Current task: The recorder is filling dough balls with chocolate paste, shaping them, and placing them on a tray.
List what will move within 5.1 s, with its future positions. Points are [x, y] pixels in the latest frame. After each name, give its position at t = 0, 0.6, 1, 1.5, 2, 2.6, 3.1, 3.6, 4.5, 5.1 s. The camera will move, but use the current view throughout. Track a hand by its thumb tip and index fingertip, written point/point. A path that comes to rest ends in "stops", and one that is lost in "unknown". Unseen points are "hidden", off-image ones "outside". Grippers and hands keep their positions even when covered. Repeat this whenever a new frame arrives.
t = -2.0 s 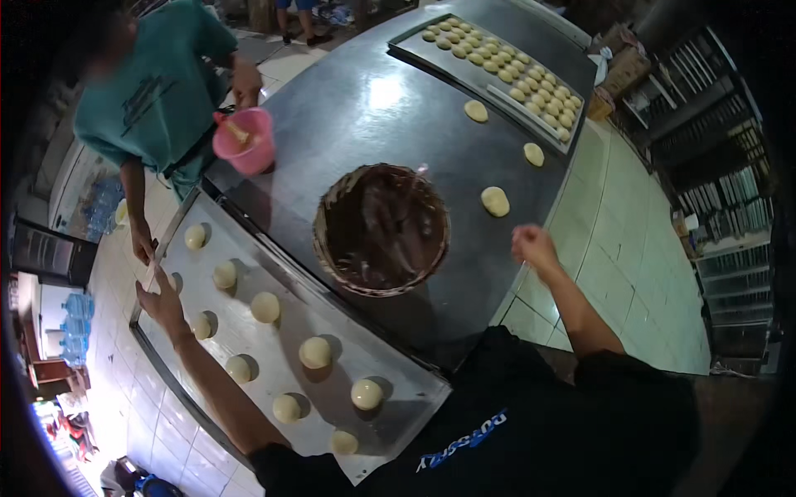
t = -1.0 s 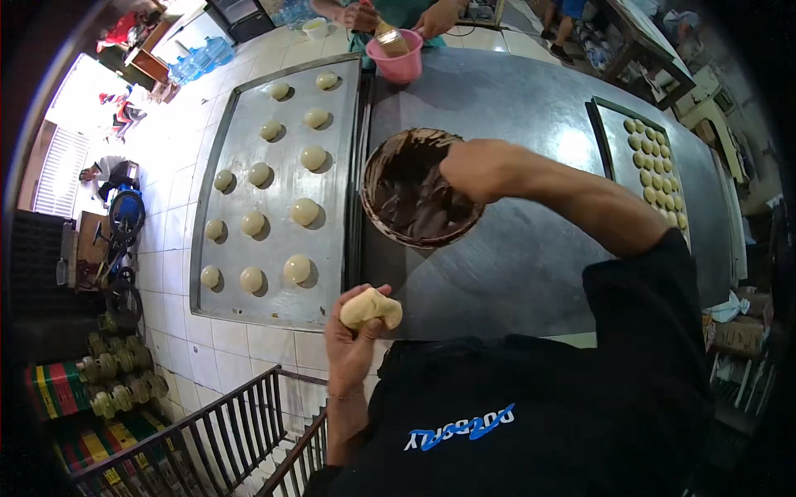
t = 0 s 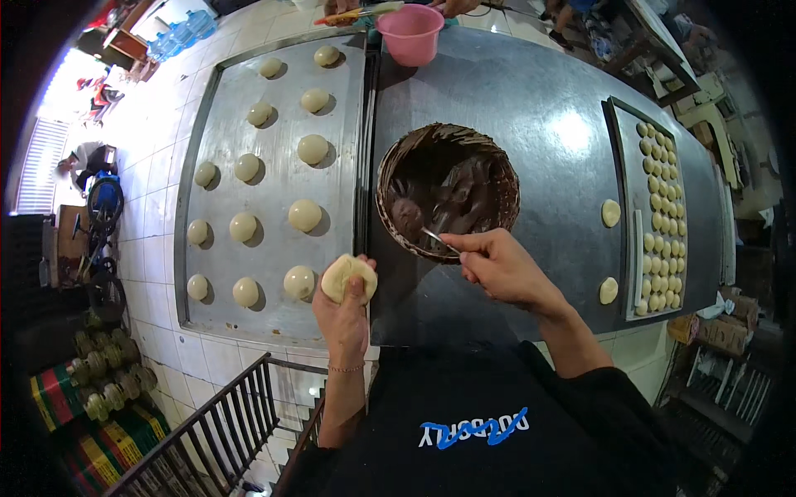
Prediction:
metal spoon: [430, 234] [487, 264] [657, 280] [676, 259] [442, 216] [434, 238] [463, 227] [506, 200] stops
pale dough piece: [350, 280] [417, 256] [528, 260] stops
pale dough piece: [611, 214] [611, 214] [611, 214] [635, 270] [403, 343] [358, 289] [357, 252] [360, 285] [447, 314] [344, 349]
left hand: [352, 274]/[351, 257] [352, 242]/[408, 215] [544, 227]/[528, 225] [628, 280]/[617, 268] [394, 333]/[403, 320] [342, 281]/[360, 267] [307, 257]/[346, 225] [316, 295]/[345, 258] [418, 321]/[424, 291] [324, 332]/[239, 307]
right hand: [467, 259]/[445, 241] [537, 294]/[518, 272] [637, 310]/[646, 292] [655, 285]/[661, 268] [465, 230]/[459, 227] [463, 248]/[444, 239] [526, 248]/[495, 230] [406, 295]/[386, 266] [467, 327]/[457, 308] [375, 348]/[349, 333]

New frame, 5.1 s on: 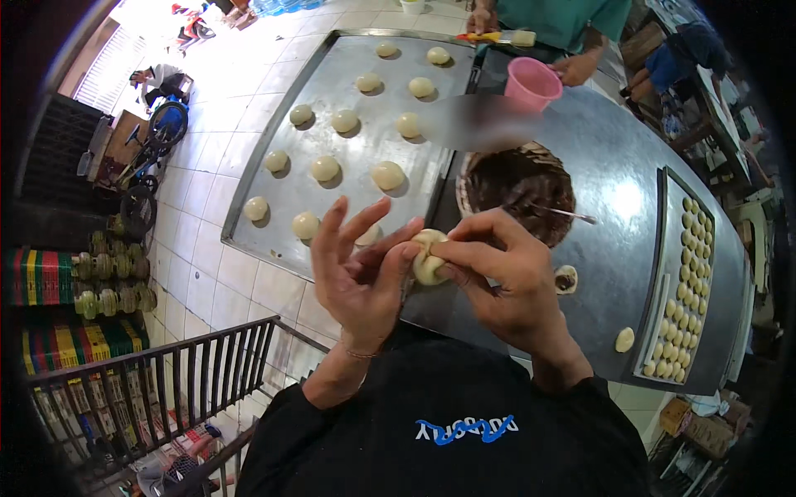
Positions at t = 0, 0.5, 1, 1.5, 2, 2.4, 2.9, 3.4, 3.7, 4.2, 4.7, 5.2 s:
pale dough piece: [565, 280] [565, 280] [565, 282] [565, 284] [565, 285] [528, 307] [508, 300] [493, 298] [475, 286] [429, 297] [443, 295] [372, 211]
pale dough piece: [429, 257] [320, 187] [303, 152] [313, 107] [321, 78] stops
left hand: [407, 246]/[344, 193] [287, 160]/[303, 143] [265, 117]/[299, 118] [324, 69]/[317, 60] [348, 155]/[374, 143] [516, 267]/[523, 279] [482, 279]/[503, 275] [480, 306]/[496, 271] [459, 289]/[490, 269] [426, 258]/[372, 180] [440, 274]/[445, 253] [360, 196]/[389, 190]
right hand: [449, 272]/[438, 244] [300, 171]/[303, 155] [290, 124]/[293, 120] [322, 176]/[323, 156] [573, 308]/[579, 303] [549, 311]/[549, 293] [507, 320]/[510, 297] [491, 312]/[499, 281] [492, 308]/[502, 289] [443, 303]/[446, 284] [463, 289]/[466, 261] [395, 205]/[401, 193]

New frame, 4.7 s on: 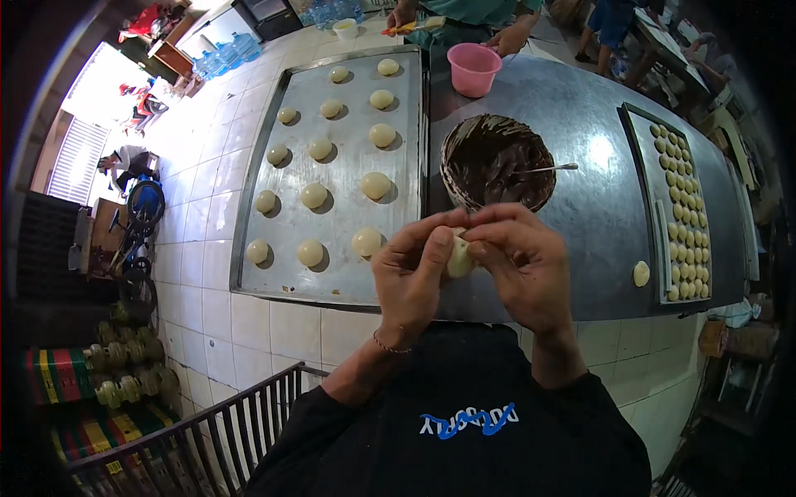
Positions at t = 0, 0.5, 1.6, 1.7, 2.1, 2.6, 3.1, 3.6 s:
pale dough piece: [458, 253] [371, 204] [303, 84] [301, 89] [294, 81] stops
left hand: [448, 242]/[447, 223] [355, 198]/[379, 189] [254, 134]/[247, 123] [237, 164]/[235, 152] [229, 226]/[230, 214] [211, 281]/[213, 273] [222, 258]/[225, 246] [302, 155]/[295, 149]
right hand: [474, 249]/[468, 222] [389, 197]/[391, 185] [309, 94]/[308, 81] [304, 105]/[301, 92] [285, 123]/[288, 110] [326, 85]/[337, 68] [334, 97]/[347, 85] [333, 132]/[341, 106]

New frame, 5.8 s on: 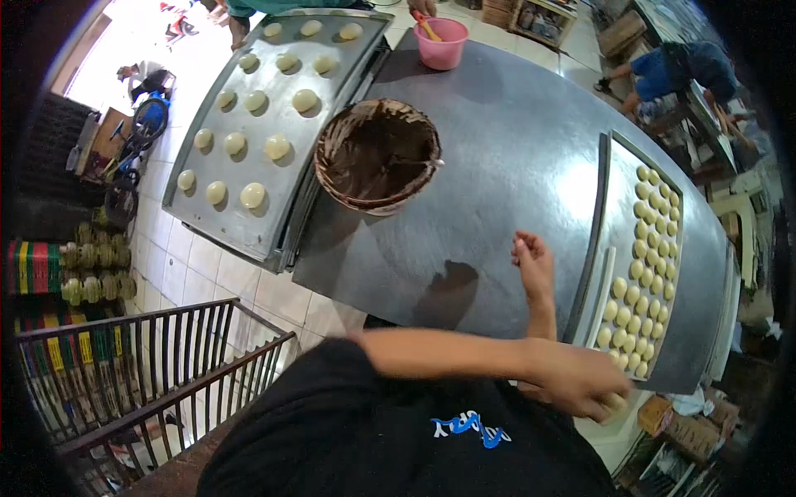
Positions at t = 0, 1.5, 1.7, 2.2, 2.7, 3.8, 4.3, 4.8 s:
metal spoon: [415, 163] [389, 217] [415, 235] [614, 292] [474, 178] hidden hidden hidden
pale dough piece: [613, 400] [364, 243] [364, 205] [466, 240] [496, 220] [511, 253] [476, 290] [465, 305]
left hand: [596, 419]/[605, 402] [356, 233]/[376, 235] [322, 193]/[381, 197] [438, 198]/[475, 228] [457, 295]/[455, 284] [485, 229]/[495, 231] [462, 297]/[471, 266] [432, 288]/[470, 273]
right hand: [519, 241]/[516, 235] [404, 229]/[394, 220] [432, 253]/[421, 239] [584, 322]/[592, 305] [507, 204]/[500, 192] [509, 284]/[511, 267] [480, 302]/[481, 290] [473, 314]/[483, 287]

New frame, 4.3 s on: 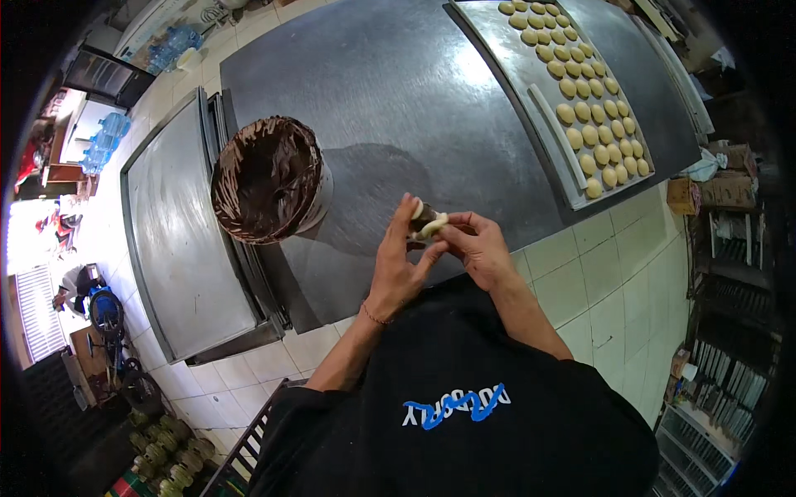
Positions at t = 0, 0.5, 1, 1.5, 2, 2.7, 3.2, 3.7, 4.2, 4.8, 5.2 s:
white rolling pin: [557, 137] [557, 137] [557, 137] [557, 137] [557, 137] [557, 137] [557, 137] [557, 137] [559, 136] [568, 139] [518, 193]
pale dough piece: [425, 221] [399, 246] [362, 263] [337, 277] [368, 279] [241, 336] [228, 287] [234, 281] [227, 287] [217, 295] [217, 295]
pale dough ball: hidden hidden hidden hidden hidden hidden hidden hidden hidden [550, 128] [411, 222]
left hand: [426, 235]/[412, 203] [384, 254]/[402, 213] [343, 261]/[256, 229] [340, 290]/[300, 255] [337, 276]/[331, 250] [234, 318]/[243, 308] [231, 307]/[208, 287] [240, 284]/[227, 268] [248, 253]/[258, 257] [557, 130]/[550, 115] [418, 224]/[399, 211]
right hand: [447, 226]/[442, 214] [435, 246]/[419, 217] [391, 269]/[366, 248] [389, 265]/[364, 255] [398, 268]/[382, 257] [260, 347]/[236, 331] [240, 294]/[220, 276] [294, 305]/[290, 284] [561, 155]/[563, 153] [561, 138]/[564, 139] [499, 200]/[502, 193]

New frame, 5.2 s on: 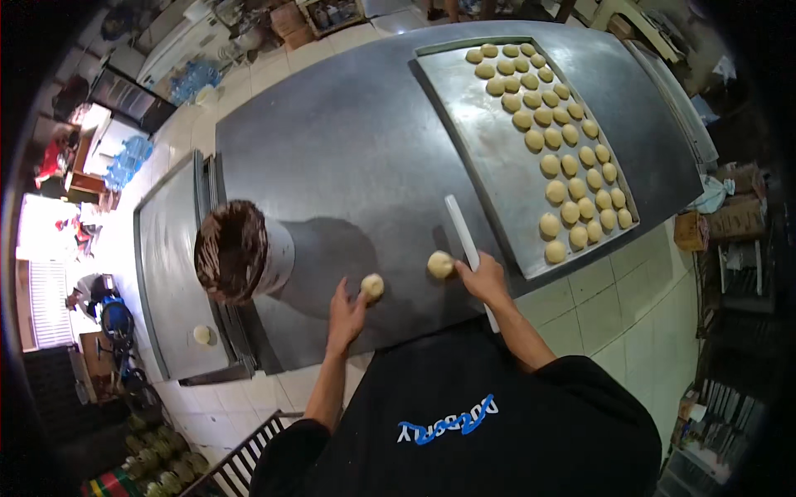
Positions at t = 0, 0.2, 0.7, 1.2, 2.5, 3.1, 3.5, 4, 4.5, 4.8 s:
white rolling pin: [474, 261] [426, 252] [398, 256] [398, 238] [423, 225] [532, 217] [571, 210] [408, 237] [389, 254] [390, 262]
pale dough ball: [372, 287] [390, 263] [388, 273] [388, 273] [337, 200] stops
pale dough ball: [440, 265] [410, 256] [438, 190] stops
pale dough ball: [555, 251] [555, 251] [555, 251] [555, 251] [555, 251] [508, 255] [420, 270] [377, 278] stops
pale dough ball: [549, 225] [549, 225] [549, 225] [549, 225] [549, 225] [549, 225] [556, 224] [417, 262] stops
left hand: [371, 292]/[356, 278] [401, 265]/[385, 249] [371, 282]/[365, 257] [353, 212]/[330, 195] [371, 220]/[372, 209] [436, 249]/[431, 242] [414, 281]/[403, 267] [358, 261]/[341, 243] [348, 238]/[321, 224] [358, 263]/[336, 244]
right hand: [452, 269]/[458, 261] [412, 258]/[420, 252] [437, 265]/[442, 250] [410, 186]/[423, 151] [449, 250]/[453, 239] [511, 253]/[512, 251] [544, 220]/[553, 223] [431, 263]/[435, 246] [405, 204]/[416, 168] [415, 243]/[418, 208]

